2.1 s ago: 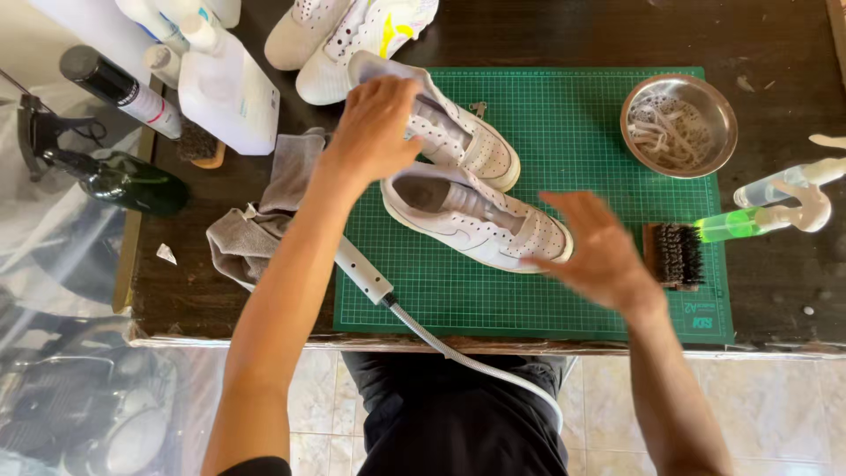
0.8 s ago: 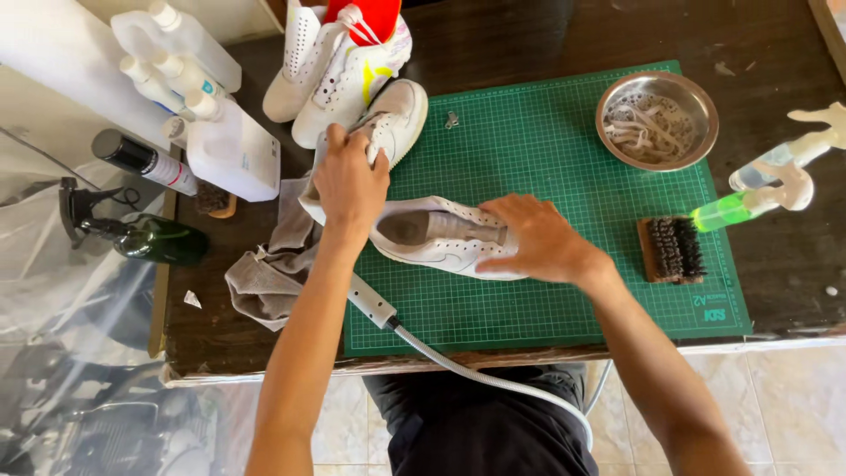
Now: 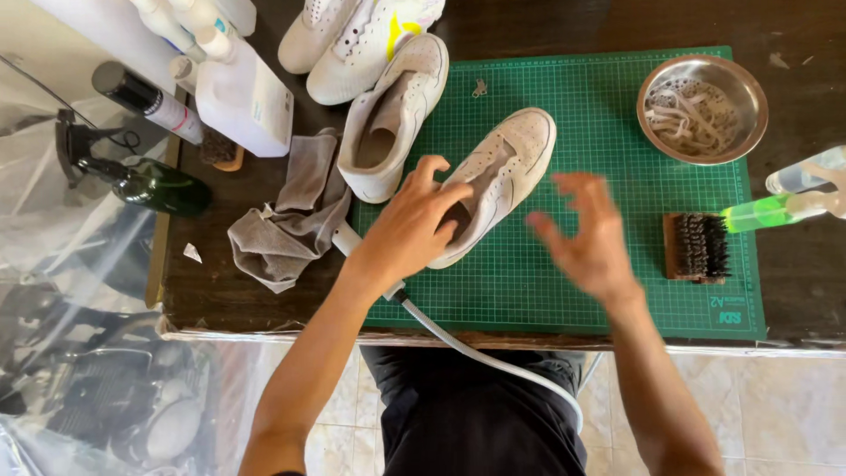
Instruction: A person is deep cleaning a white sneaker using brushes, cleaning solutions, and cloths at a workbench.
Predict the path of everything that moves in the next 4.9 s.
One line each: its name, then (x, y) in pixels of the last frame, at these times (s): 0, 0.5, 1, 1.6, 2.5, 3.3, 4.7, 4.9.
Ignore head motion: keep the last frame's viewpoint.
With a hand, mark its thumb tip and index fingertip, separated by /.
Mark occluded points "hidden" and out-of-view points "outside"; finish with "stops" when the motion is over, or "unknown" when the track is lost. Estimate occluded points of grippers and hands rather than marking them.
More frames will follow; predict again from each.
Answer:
white leather sneaker with cream sole: (489, 185) (489, 214) (481, 212) (474, 219) (464, 147) (359, 117) (409, 159) (393, 171)
grey-white insole: hidden hidden hidden hidden hidden (544, 224) (559, 117) (533, 119)
left hand: (448, 228)/(468, 199) (471, 136)/(470, 149) (465, 148)/(462, 137) (483, 181)/(469, 176) (482, 179)/(414, 62) (397, 156)/outside (342, 144)/(396, 84) (322, 151)/(382, 86)
right hand: (533, 214)/(549, 182) (528, 250)/(523, 207) (502, 245)/(507, 241) (501, 232)/(499, 233) (548, 220)/(548, 212) (533, 250)/(556, 191) (577, 146)/(607, 109) (543, 162)/(546, 156)

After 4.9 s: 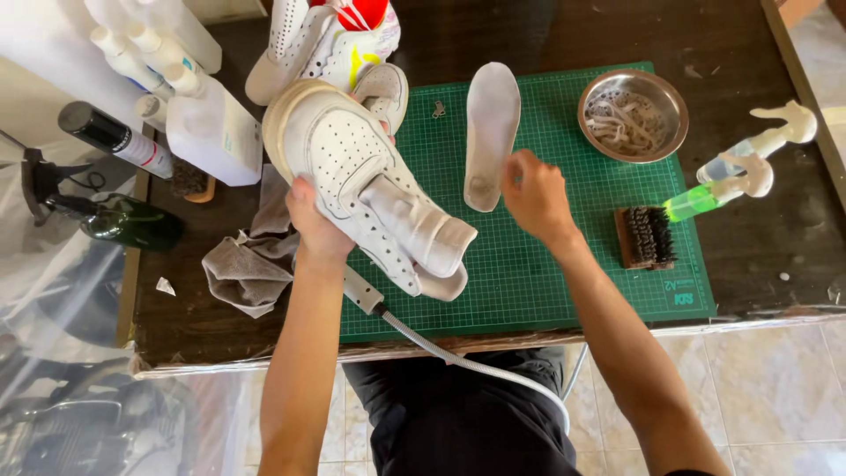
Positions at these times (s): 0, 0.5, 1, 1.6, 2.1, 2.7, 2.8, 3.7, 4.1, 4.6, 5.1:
white leather sneaker with cream sole: (366, 185) (367, 194) (390, 205) (484, 190) (433, 185) (438, 180) (438, 190) (416, 192) (450, 187) (459, 182) (452, 185)
grey-white insole: (490, 135) (470, 105) (483, 83) stops
small spray bottle with green liquid: (714, 194) (714, 194) (714, 194) (714, 194) (714, 194) (714, 194) (714, 194) (714, 194) (719, 194) (561, 271) (560, 247)
left hand: (299, 169)/(350, 109) (294, 187)/(348, 119) (328, 165)/(391, 131) (431, 137)/(443, 111) (379, 139)/(375, 103) (365, 161)/(386, 123) (384, 191)/(412, 145) (294, 180)/(344, 153) (377, 204)/(388, 175) (395, 183)/(440, 146) (383, 161)/(437, 138)
right hand: (504, 173)/(506, 167) (514, 173)/(518, 156) (485, 162)/(489, 135) (470, 271)/(539, 190) (470, 277)/(526, 193) (501, 231)/(511, 174) (500, 236)/(511, 177) (687, 214)/(741, 214) (704, 164)/(762, 137) (521, 254)/(522, 265) (525, 234)/(530, 252)

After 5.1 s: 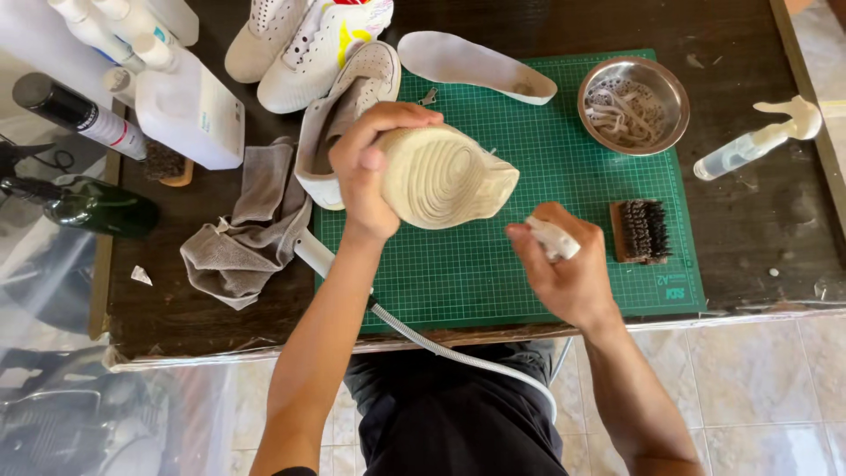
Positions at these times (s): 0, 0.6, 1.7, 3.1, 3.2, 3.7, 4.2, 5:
white leather sneaker with cream sole: (443, 177) (437, 160) (423, 174) (412, 166) (414, 166) (424, 164) (431, 172) (431, 164)
small spray bottle with green liquid: (553, 241) (542, 240) (713, 168) stops
wooden brush with black bristles: (654, 230) (654, 230) (654, 230) (612, 94) (622, 73) (631, 83) (473, 187) (455, 147)
left hand: (368, 151)/(428, 125) (379, 109)/(418, 100) (348, 123)/(394, 116) (322, 139)/(364, 119) (326, 140)/(364, 122) (339, 138)/(373, 118) (372, 145)/(419, 126) (399, 109)/(444, 104)
right hand: (519, 229)/(523, 248) (505, 228)/(524, 248) (702, 177)/(773, 142) (606, 102)/(615, 89) (618, 85)/(628, 56) (633, 93)/(640, 73) (476, 205)/(474, 169) (443, 180)/(455, 111)

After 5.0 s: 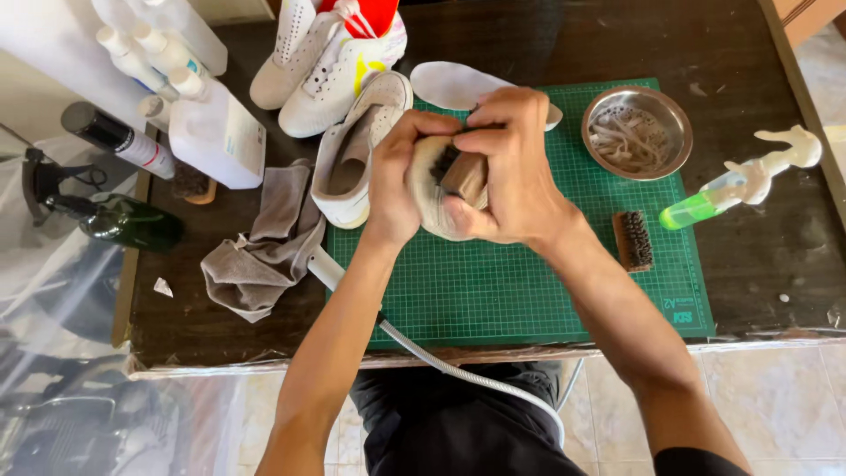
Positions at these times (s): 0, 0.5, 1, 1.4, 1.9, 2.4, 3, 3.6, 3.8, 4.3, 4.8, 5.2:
white leather sneaker with cream sole: (439, 188) (423, 171) (429, 193) (428, 194) (438, 181) (432, 181) (438, 188) (433, 169) (424, 168) (453, 137) (460, 134) (442, 135)
wooden brush with black bristles: (461, 173) (428, 204) (452, 197) (455, 200) (471, 168) (464, 188) (471, 180) (438, 190) (441, 189) (461, 168) (475, 151) (449, 172)
left hand: (410, 138)/(452, 133) (415, 141)/(452, 132) (406, 149)/(449, 145) (405, 150)/(442, 145) (405, 127)/(441, 127) (381, 135)/(420, 137) (378, 175)/(414, 160) (377, 156)/(410, 147) (377, 147)/(416, 142) (447, 79)/(477, 95) (459, 68)/(487, 87) (443, 66)/(472, 84)
right hand: (450, 204)/(461, 141) (420, 229)/(436, 228) (431, 232)/(464, 228) (440, 234)/(467, 225) (459, 201)/(484, 157) (450, 231)/(481, 189) (460, 205)/(478, 156) (418, 237)/(434, 182) (415, 239)/(431, 195) (429, 224)/(452, 172) (459, 209)/(470, 160) (440, 228)/(435, 187)

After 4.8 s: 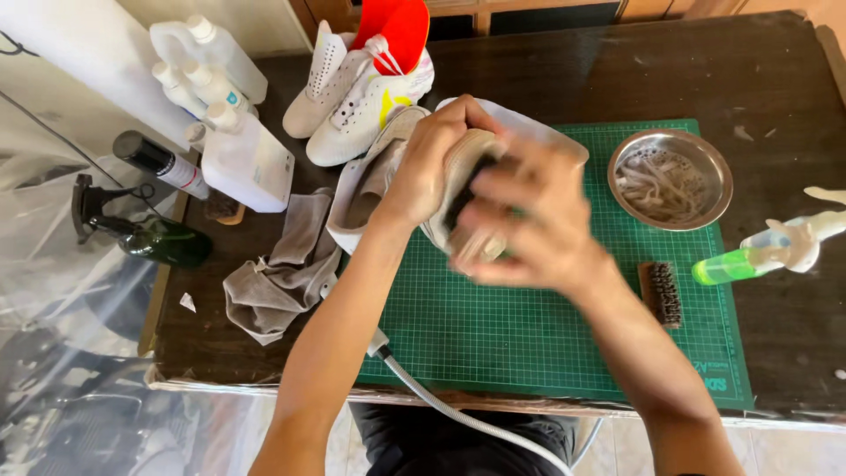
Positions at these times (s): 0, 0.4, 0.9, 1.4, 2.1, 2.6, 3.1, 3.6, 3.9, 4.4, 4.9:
white leather sneaker with cream sole: (463, 188) (444, 189) (451, 196) (456, 208) (440, 207) (442, 205) (451, 191) (456, 198) (459, 197) (456, 181) (459, 177)
wooden brush with black bristles: (478, 205) (448, 224) (471, 202) (502, 161) (495, 155) (488, 150) (471, 167) (499, 125) (501, 113) (463, 194) (462, 207)
left hand: (464, 125)/(493, 143) (446, 123)/(476, 140) (454, 125)/(483, 144) (461, 131)/(488, 147) (442, 124)/(468, 141) (460, 106)/(486, 125) (467, 86)/(488, 113) (484, 97)/(482, 120) (483, 94)/(488, 116) (472, 92)/(494, 117) (472, 99)/(494, 122)
right hand: (456, 264)/(469, 217) (436, 282)/(432, 242) (465, 267)/(464, 218) (467, 226)/(489, 186) (459, 208)/(487, 167) (454, 216)/(475, 169) (440, 227)/(454, 189) (472, 172)/(488, 127) (466, 147)/(484, 128) (441, 251)/(446, 228) (437, 267)/(442, 239)

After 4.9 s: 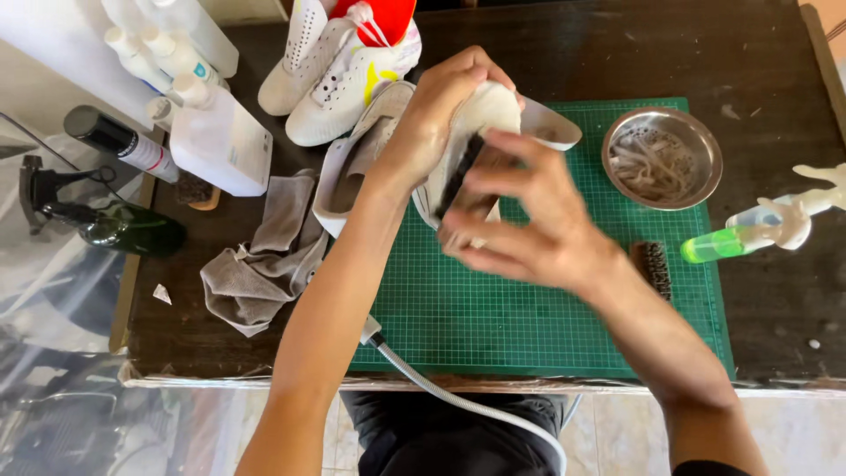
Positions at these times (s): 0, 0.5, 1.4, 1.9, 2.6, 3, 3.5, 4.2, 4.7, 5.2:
white leather sneaker with cream sole: (465, 156) (466, 156) (464, 151) (458, 155) (451, 170) (454, 182) (452, 183) (447, 195) (440, 210) (442, 175)
wooden brush with black bristles: (471, 189) (482, 174) (467, 191) (472, 193) (475, 197) (510, 155) (483, 172) (482, 140) (466, 158) (461, 194)
left hand: (483, 70)/(503, 96) (484, 69)/(507, 98) (467, 71)/(494, 94) (467, 76)/(492, 97) (440, 97)/(478, 104) (432, 105)/(469, 112) (441, 107)/(480, 114) (445, 95)/(478, 115) (450, 103)/(468, 128) (447, 97)/(469, 114)
right hand: (444, 253)/(451, 223) (468, 242)/(465, 202) (444, 244)/(450, 220) (447, 251)/(457, 221) (440, 251)/(461, 219) (486, 195)/(513, 153) (451, 228)/(470, 193) (446, 211)/(466, 174) (427, 243)/(445, 193) (431, 247)/(449, 221)

